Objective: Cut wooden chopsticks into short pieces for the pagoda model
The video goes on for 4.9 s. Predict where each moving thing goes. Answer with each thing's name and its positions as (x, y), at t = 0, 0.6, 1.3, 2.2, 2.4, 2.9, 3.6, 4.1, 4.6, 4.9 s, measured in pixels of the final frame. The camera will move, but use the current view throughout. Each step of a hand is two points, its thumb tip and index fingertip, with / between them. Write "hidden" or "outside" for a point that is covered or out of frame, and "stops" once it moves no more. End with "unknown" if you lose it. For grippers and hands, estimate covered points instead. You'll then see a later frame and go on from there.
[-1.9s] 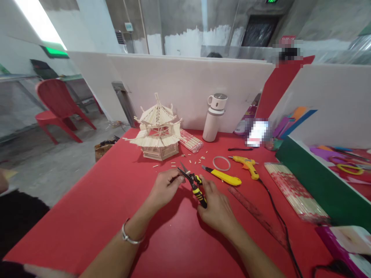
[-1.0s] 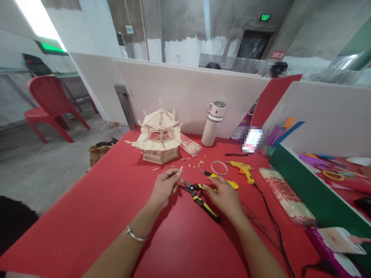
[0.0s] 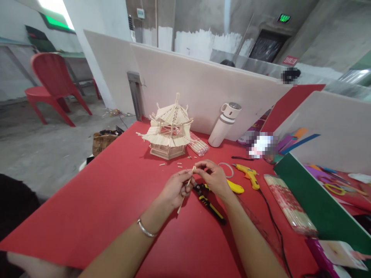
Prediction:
long wooden chopstick: (186, 190) (187, 189) (189, 189) (189, 188) (190, 187) (192, 184) (194, 179) stops
short cut chopstick piece: (195, 168) (196, 168) (198, 170) (199, 171) stops
left hand: (193, 172)/(193, 174) (196, 173)/(197, 174) (198, 175)/(198, 177) (199, 175)/(199, 178) (200, 175)/(199, 178) (201, 176)/(201, 178) (202, 175)/(200, 186) (202, 175)/(202, 180) stops
right hand: (195, 170)/(195, 170) (195, 171)/(197, 170) (197, 172)/(198, 171) (200, 173)/(198, 170) stops

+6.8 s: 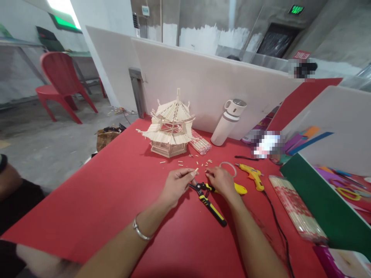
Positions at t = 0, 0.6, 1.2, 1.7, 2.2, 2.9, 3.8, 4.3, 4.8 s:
yellow and black cutting snips: (205, 197) (203, 198) (222, 183) (216, 188) (211, 191) (213, 192) stops
long wooden chopstick: (192, 174) (188, 170) (180, 165) (187, 169) (189, 175) (191, 177) (190, 179) stops
left hand: (199, 171)/(199, 175) (195, 168)/(194, 171) (188, 163)/(187, 166) (193, 167)/(193, 172) (198, 174)/(195, 182) (200, 179)/(196, 187) (198, 180)/(194, 189) (198, 179)/(199, 183) (199, 180)/(195, 189)
right hand: (210, 172)/(208, 170) (206, 204)/(214, 187) (231, 185)/(208, 185) (215, 212)/(209, 180) (213, 214)/(209, 180) (214, 214)/(210, 181) (208, 203)/(207, 184) (211, 205)/(207, 185) (212, 207)/(209, 182)

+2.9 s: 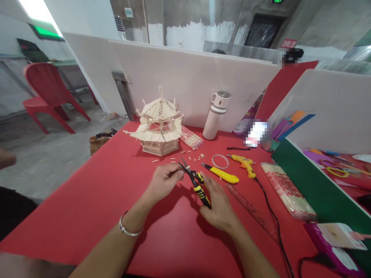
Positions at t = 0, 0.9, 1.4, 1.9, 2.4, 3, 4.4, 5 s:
right hand: (205, 206)/(200, 175) (201, 196)/(198, 178) (203, 198)/(199, 179) stops

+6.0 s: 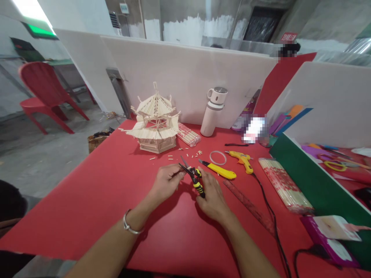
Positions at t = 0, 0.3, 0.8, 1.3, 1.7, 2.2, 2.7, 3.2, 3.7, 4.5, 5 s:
yellow and black cutting snips: (196, 179) (196, 180) (195, 179) (195, 180) (194, 179) (194, 178) (196, 179) (205, 185) (205, 185) (205, 185) (197, 182)
long wooden chopstick: (178, 173) (177, 174) (178, 173) (177, 173) (176, 172) (175, 170) (160, 162) (156, 164) (159, 166) (163, 167) (162, 165)
left hand: (184, 173)/(181, 182) (184, 173)/(183, 181) (184, 173)/(183, 182) (183, 173)/(184, 179) (183, 172)/(180, 181) (179, 171)/(179, 177) (165, 161)/(166, 165) (160, 162)/(165, 164) (161, 164)/(166, 168) (164, 167)/(168, 168) (168, 163)/(168, 168)
right hand: (201, 195)/(199, 170) (201, 195)/(199, 168) (200, 193)/(200, 167) (199, 195)/(197, 171) (198, 194)/(195, 173) (199, 192)/(199, 167) (196, 184)/(204, 171) (164, 159)/(160, 156) (166, 161)/(163, 161) (174, 164)/(169, 163) (199, 197)/(208, 178)

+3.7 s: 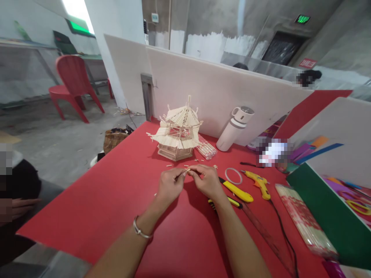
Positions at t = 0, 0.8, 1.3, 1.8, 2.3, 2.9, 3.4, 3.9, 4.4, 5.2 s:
yellow and black cutting snips: (223, 202) (223, 202) (213, 197) (220, 180) (207, 189) (202, 191) stops
long wooden chopstick: (181, 175) (182, 176) (184, 175) (183, 172) (186, 173) (186, 178) (185, 180) (187, 181) stops
left hand: (184, 173)/(187, 178) (184, 176)/(187, 178) (192, 174)/(189, 179) (189, 171)/(186, 174) (192, 174)/(190, 177) (194, 180)/(190, 185) (193, 183)/(192, 187) (194, 183)/(191, 189) (194, 182)/(192, 188) (195, 182)/(190, 192)
right hand: (189, 171)/(186, 170) (195, 175)/(189, 172) (214, 214)/(224, 195) (222, 190)/(205, 185) (213, 213)/(208, 182) (212, 216)/(206, 184) (209, 211)/(207, 185) (205, 206)/(204, 189) stops

